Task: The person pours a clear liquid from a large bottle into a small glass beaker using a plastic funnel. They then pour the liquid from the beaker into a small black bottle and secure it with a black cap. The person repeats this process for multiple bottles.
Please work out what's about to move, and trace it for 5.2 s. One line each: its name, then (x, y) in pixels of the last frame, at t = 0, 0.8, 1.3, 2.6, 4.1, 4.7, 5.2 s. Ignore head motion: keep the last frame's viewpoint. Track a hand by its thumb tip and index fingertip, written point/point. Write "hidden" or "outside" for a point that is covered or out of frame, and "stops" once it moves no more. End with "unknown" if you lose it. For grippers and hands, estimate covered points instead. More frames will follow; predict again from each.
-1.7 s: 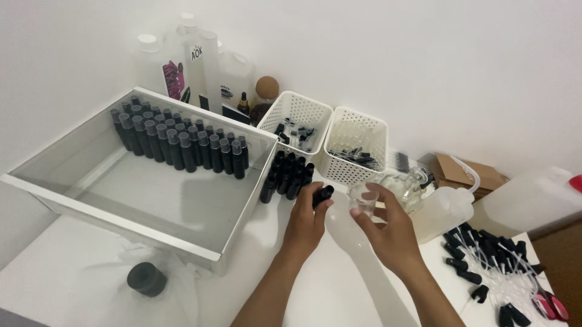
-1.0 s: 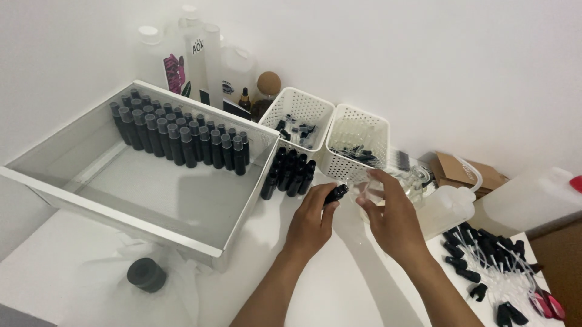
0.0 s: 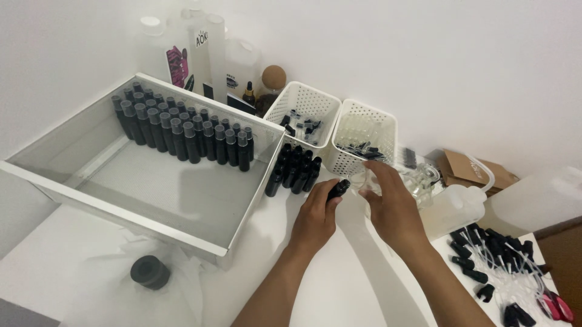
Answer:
small glass beaker: (368, 183) (368, 182) (367, 182) (366, 181) (363, 181) (380, 202) (392, 274)
right hand: (364, 190)/(366, 163) (364, 191)/(364, 163) (365, 191)/(363, 164) (364, 189)/(358, 163) (367, 191)/(351, 170) (360, 209)/(377, 182) (386, 292)/(394, 263)

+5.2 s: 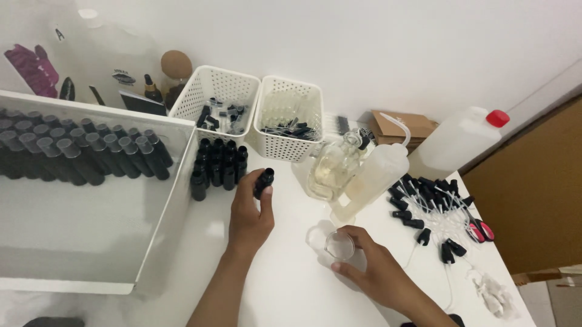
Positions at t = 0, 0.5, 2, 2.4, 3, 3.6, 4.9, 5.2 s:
small black bottle: (261, 184) (262, 186) (269, 186) (272, 188) (271, 193) (271, 193) (273, 184) (283, 187)
black spray pump cap with tube: (424, 237) (425, 239) (304, 189) (283, 176) (276, 187) (283, 185) (278, 167) (288, 160)
left hand: (267, 189)/(263, 172) (269, 191)/(261, 173) (272, 193)/(270, 174) (271, 194)/(273, 179) (275, 197)/(277, 183) (278, 194)/(280, 181) (267, 187)/(280, 178) (284, 187)/(288, 174)
right hand: (335, 265)/(339, 235) (427, 232)/(439, 236) (314, 193)/(311, 178) (288, 181)/(287, 171) (277, 167)/(282, 196) (278, 178)/(300, 200) (274, 175)/(278, 172) (284, 171)/(263, 165)

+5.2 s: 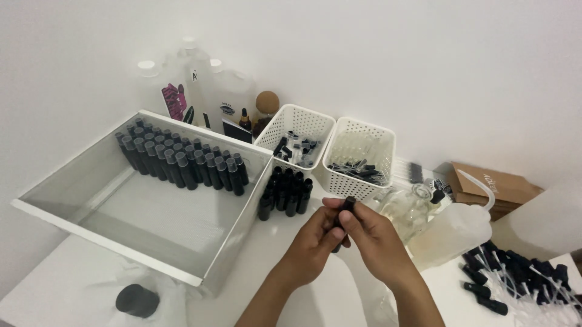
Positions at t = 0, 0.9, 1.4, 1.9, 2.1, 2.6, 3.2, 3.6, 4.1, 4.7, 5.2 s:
small black bottle: (340, 227) (369, 206) (377, 210) (366, 214) (368, 213) (363, 215) (351, 220) (362, 229) (357, 230) (194, 170) (191, 178)
black spray pump cap with tube: (348, 204) (392, 184) (381, 183) (370, 183) (373, 183) (366, 184) (349, 193) (364, 201) hidden hidden hidden
small clear plastic overcap: hidden hidden hidden hidden hidden (299, 130) (341, 173) (362, 193) (277, 172) (193, 151) (186, 161)
left hand: (341, 228)/(347, 215) (309, 188)/(306, 177) (285, 145)/(285, 145) (293, 143)/(293, 133) (283, 150)/(286, 145) (301, 132)/(295, 133) (358, 171)/(344, 164) (378, 196)/(363, 195) (367, 222)/(371, 206) (205, 159)/(203, 152) (185, 170)/(188, 165)
right hand: (344, 213)/(325, 203) (384, 187)/(374, 184) (383, 188)/(367, 179) (373, 188)/(356, 179) (376, 188)/(357, 179) (371, 189)/(352, 182) (367, 188)/(337, 203) (383, 180)/(354, 226) (361, 200)/(359, 231) (425, 189)/(365, 182) (420, 189)/(360, 187)

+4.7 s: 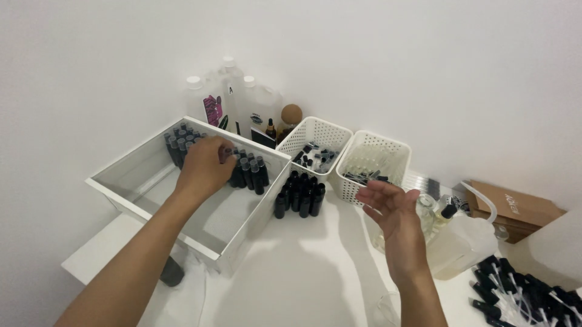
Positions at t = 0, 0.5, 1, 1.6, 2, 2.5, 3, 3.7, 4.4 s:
small clear plastic overcap: (224, 150) (218, 159) stops
clear plastic graduated cylinder: (438, 259) (438, 259) (438, 259) (438, 259) (406, 256) (368, 227) (368, 219) (378, 220) (384, 224)
clear glass bottle of pale liquid: (423, 216) (423, 216) (423, 216) (423, 216) (423, 216) (423, 216) (409, 225) (404, 232) (427, 243)
left hand: (233, 158)/(233, 151) (216, 167)/(219, 163) (224, 166)/(220, 162) (323, 218)/(317, 222) (375, 279)/(373, 245) (354, 251)/(351, 239) (349, 242)/(346, 226) (352, 246)/(348, 228) (358, 252)/(355, 233)
right hand: (420, 192)/(370, 185) (415, 192)/(365, 189) (410, 193)/(361, 190) (438, 248)/(474, 220) (418, 244)/(420, 232) (424, 215)/(434, 211) (395, 238)/(426, 206) (379, 239)/(427, 221) (405, 250)/(420, 196)

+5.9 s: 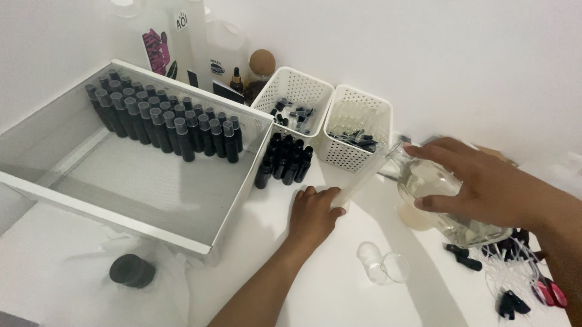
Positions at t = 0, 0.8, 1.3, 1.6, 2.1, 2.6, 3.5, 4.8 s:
clear glass bottle of pale liquid: (446, 198) (449, 198) (450, 196) (450, 196) (450, 196) (450, 197) (449, 196) (403, 193)
right hand: (423, 204)/(406, 148) (422, 201)/(403, 140) (422, 200)/(403, 140) (423, 200)/(403, 140) (422, 200)/(403, 139) (422, 200)/(404, 139) (421, 200)/(402, 140) (391, 211)/(411, 164)

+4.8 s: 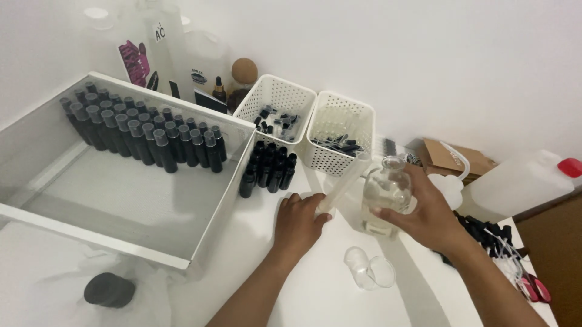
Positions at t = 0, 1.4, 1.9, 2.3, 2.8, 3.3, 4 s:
plastic squeeze bottle with curved spout: (440, 193) (434, 199) (451, 217) (438, 220) (444, 221) (448, 220) (452, 220)
right hand: (375, 215)/(393, 168) (412, 207)/(450, 193) (435, 232)/(471, 189) (425, 234)/(454, 190) (434, 232)/(460, 190) (439, 230)/(466, 189) (444, 230)/(471, 188)

